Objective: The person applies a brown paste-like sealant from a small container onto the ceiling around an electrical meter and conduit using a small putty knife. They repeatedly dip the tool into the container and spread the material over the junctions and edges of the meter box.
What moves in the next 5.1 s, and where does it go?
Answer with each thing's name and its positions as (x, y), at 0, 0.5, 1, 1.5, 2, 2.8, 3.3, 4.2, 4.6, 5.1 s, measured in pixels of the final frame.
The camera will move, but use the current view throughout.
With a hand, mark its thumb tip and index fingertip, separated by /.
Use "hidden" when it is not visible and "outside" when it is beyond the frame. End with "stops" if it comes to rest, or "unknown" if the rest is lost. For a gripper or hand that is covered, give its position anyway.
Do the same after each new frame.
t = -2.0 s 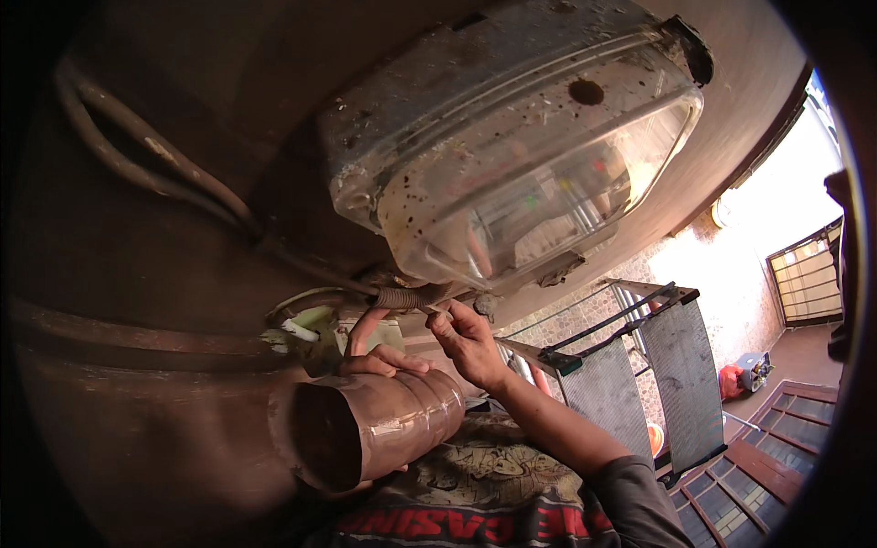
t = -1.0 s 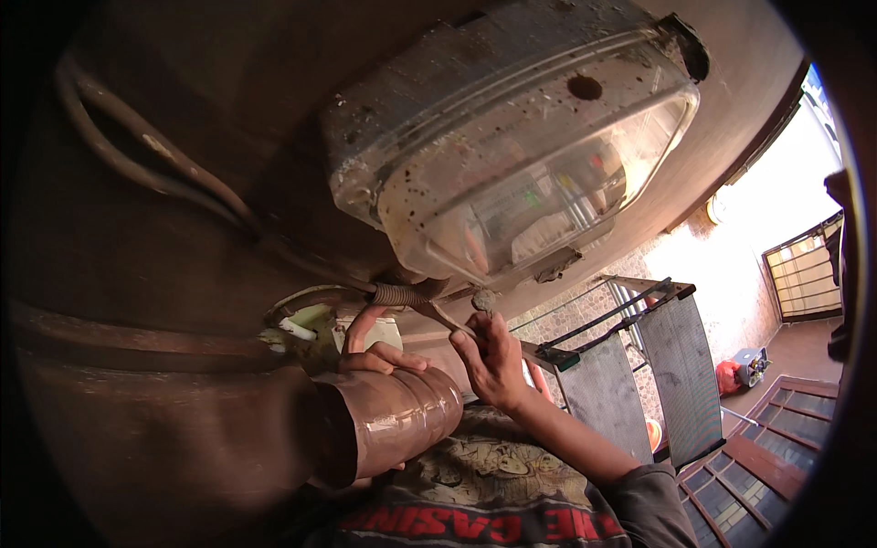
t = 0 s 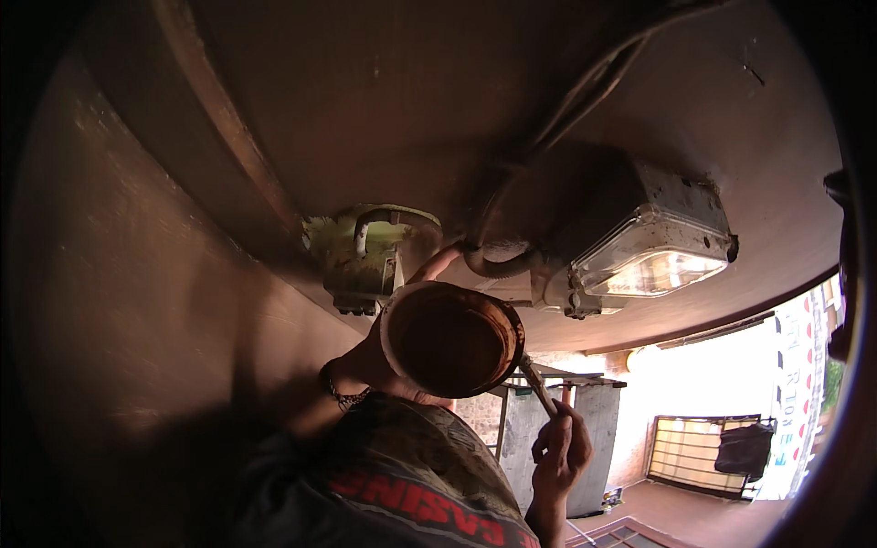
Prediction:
cut plastic bottle of brown paint: (451, 340) (452, 348) (461, 341) (434, 321) (428, 320) (477, 351) (477, 357) (476, 356) (471, 365) (481, 362)
small paintbrush with red-tipped handle: (540, 389) (641, 353) (649, 260) (685, 381) (683, 314) (388, 151) (376, 126) (388, 79) (398, 128) (407, 216)
left hand: (447, 413)/(464, 287) (428, 417)/(461, 277) (430, 407)/(456, 254) (439, 391)/(437, 250) (445, 397)/(445, 250) (441, 421)/(455, 252) (438, 427)/(491, 315) (439, 428)/(463, 258) (433, 432)/(481, 288) (442, 431)/(460, 261)
right hand: (566, 417)/(551, 406) (696, 401)/(710, 367) (723, 288)/(718, 242) (666, 372)/(689, 347) (654, 333)/(669, 328) (375, 183)/(380, 151) (365, 143)/(378, 109) (353, 108)/(352, 77) (389, 169)/(392, 142) (407, 207)/(409, 198)

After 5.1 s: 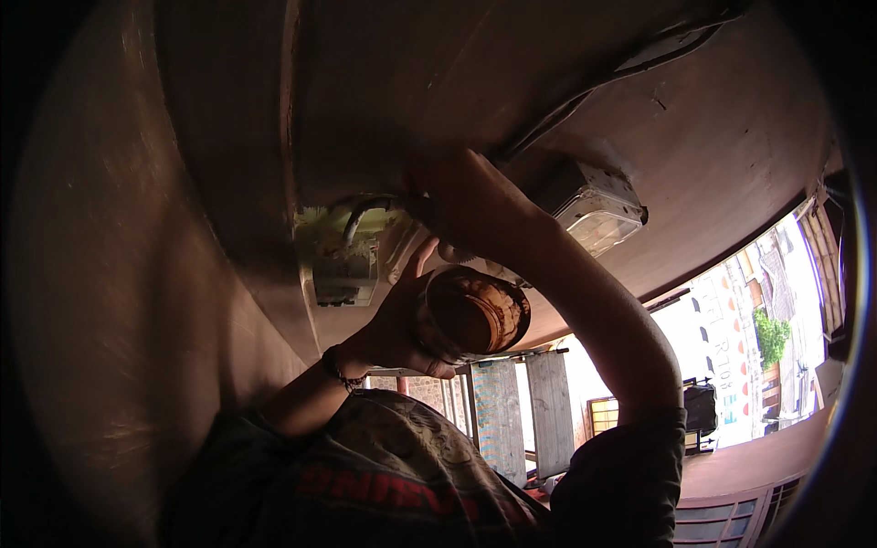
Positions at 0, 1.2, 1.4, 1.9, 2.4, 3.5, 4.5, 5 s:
cut plastic bottle of brown paint: (473, 314) (478, 369) (487, 392) (484, 399) (485, 386) (482, 372) (457, 370) (449, 382)
small paintbrush with red-tipped handle: (411, 196) (614, 323) (605, 368) (559, 404) (547, 380) (549, 388) (489, 227) (433, 185)
left hand: (454, 378)/(440, 238) (460, 407)/(476, 324) (470, 428)/(489, 357) (469, 432)/(489, 360) (467, 416)/(482, 347) (457, 417)/(473, 340) (429, 427)/(458, 343) (421, 429)/(454, 361)
right hand: (413, 188)/(412, 182) (644, 328)/(649, 318) (644, 379)/(639, 369) (564, 414)/(574, 401) (547, 394)/(556, 380) (542, 409)/(561, 393) (525, 244)/(532, 224) (435, 202)/(429, 173)

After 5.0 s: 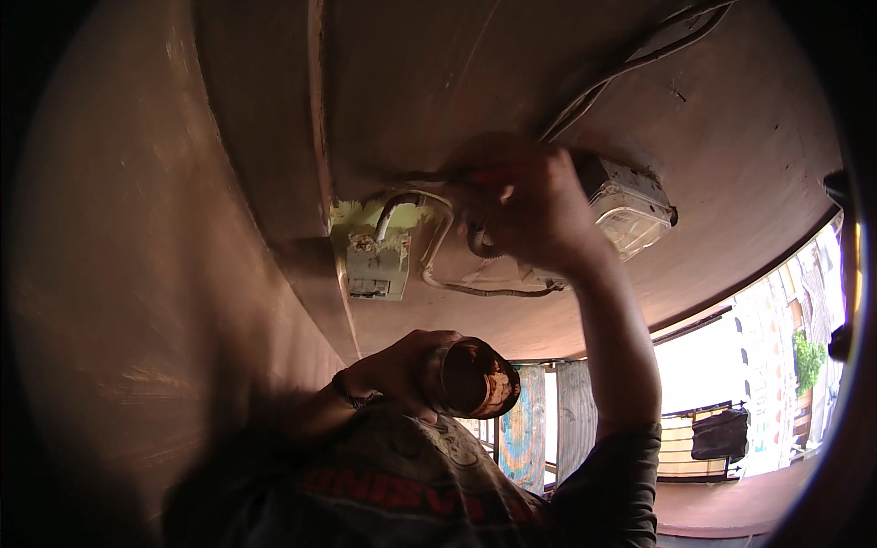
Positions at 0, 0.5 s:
right hand: (455, 196)/(448, 168) (469, 197)/(471, 183)

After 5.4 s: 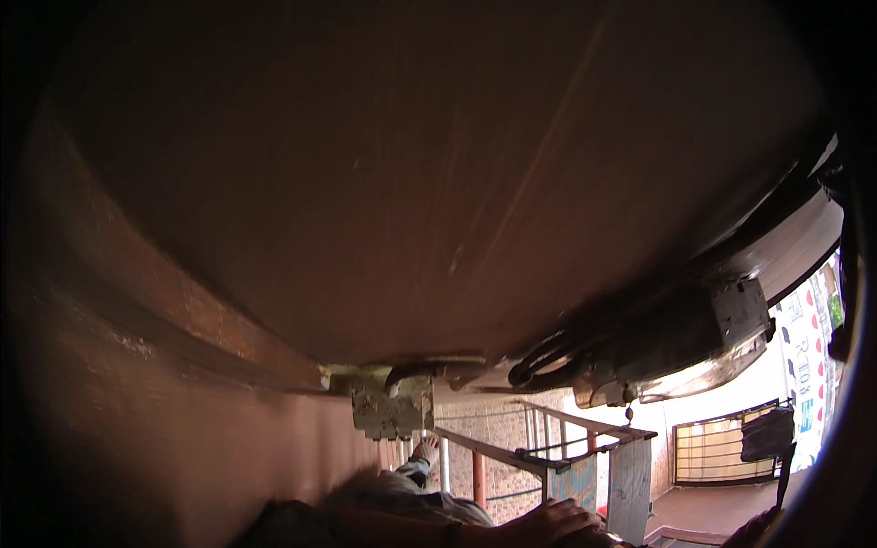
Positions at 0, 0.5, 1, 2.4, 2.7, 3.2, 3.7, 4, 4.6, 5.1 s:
cut plastic bottle of brown paint: (589, 540) (586, 536) (575, 530) outside outside (434, 547) (397, 537) (391, 537) (393, 536) (385, 531)
small paintbrush with red-tipped handle: hidden hidden hidden (495, 403) (474, 400) (546, 394) (530, 398) (554, 412) (521, 427) (516, 412)
left hand: outside/(601, 534) outside/(595, 527) outside/(588, 521) outside/(504, 507) outside/(483, 506) outside/(460, 495) (384, 538)/(437, 487) (384, 528)/(436, 484) (405, 539)/(439, 488) outside/(431, 482)

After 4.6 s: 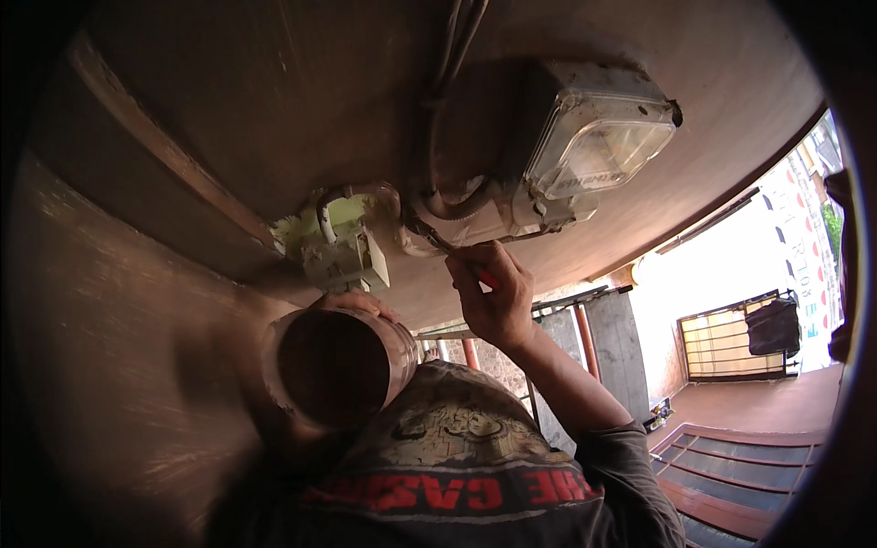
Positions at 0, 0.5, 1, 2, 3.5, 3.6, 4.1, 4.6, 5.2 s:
cut plastic bottle of brown paint: (340, 366) (337, 367) (335, 362) (341, 355) (367, 339) (392, 334) (418, 337) (412, 324) (421, 329)
small paintbrush with red-tipped handle: (445, 247) (450, 247) (449, 254) (447, 244) (461, 208) (450, 280) (418, 337) (452, 341) (425, 342)
left hand: (347, 363)/(377, 314) (373, 429)/(369, 308) (373, 419)/(363, 307) (375, 414)/(366, 300) (383, 407)/(351, 289) (397, 401)/(370, 294) (422, 389)/(399, 294) (416, 399)/(398, 290) (423, 403)/(411, 302)
right hand: (458, 251)/(460, 244) (454, 268)/(461, 260) (448, 268)/(455, 259) (449, 250)/(451, 243) (487, 224)/(502, 192) (499, 295)/(518, 240) (434, 362)/(424, 348) (468, 362)/(462, 360) (468, 384)/(444, 385)

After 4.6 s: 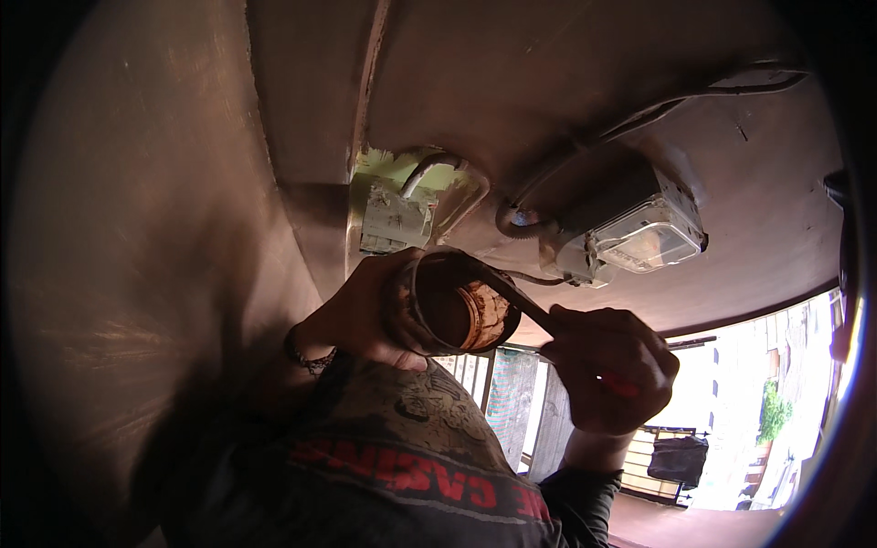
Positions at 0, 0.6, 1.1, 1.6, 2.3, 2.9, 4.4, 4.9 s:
cut plastic bottle of brown paint: (454, 301) (457, 309) (457, 310) (455, 294) (460, 324) (462, 327) (462, 333) (459, 340)
small paintbrush with red-tipped handle: (541, 318) (507, 314) (511, 330) (538, 297) (389, 120) (473, 108) (403, 172) (390, 169)
left hand: (424, 371)/(452, 267) (428, 378)/(457, 283) (430, 374)/(462, 280) (427, 366)/(454, 261) (419, 377)/(457, 297) (421, 379)/(460, 294) (421, 387)/(464, 298) (421, 387)/(464, 310)
right hand: (538, 341)/(555, 333) (519, 363)/(516, 353) (530, 364)/(529, 361) (554, 316)/(560, 297) (389, 124)/(392, 112) (452, 106)/(456, 96) (411, 183)/(407, 164) (407, 176)/(404, 155)

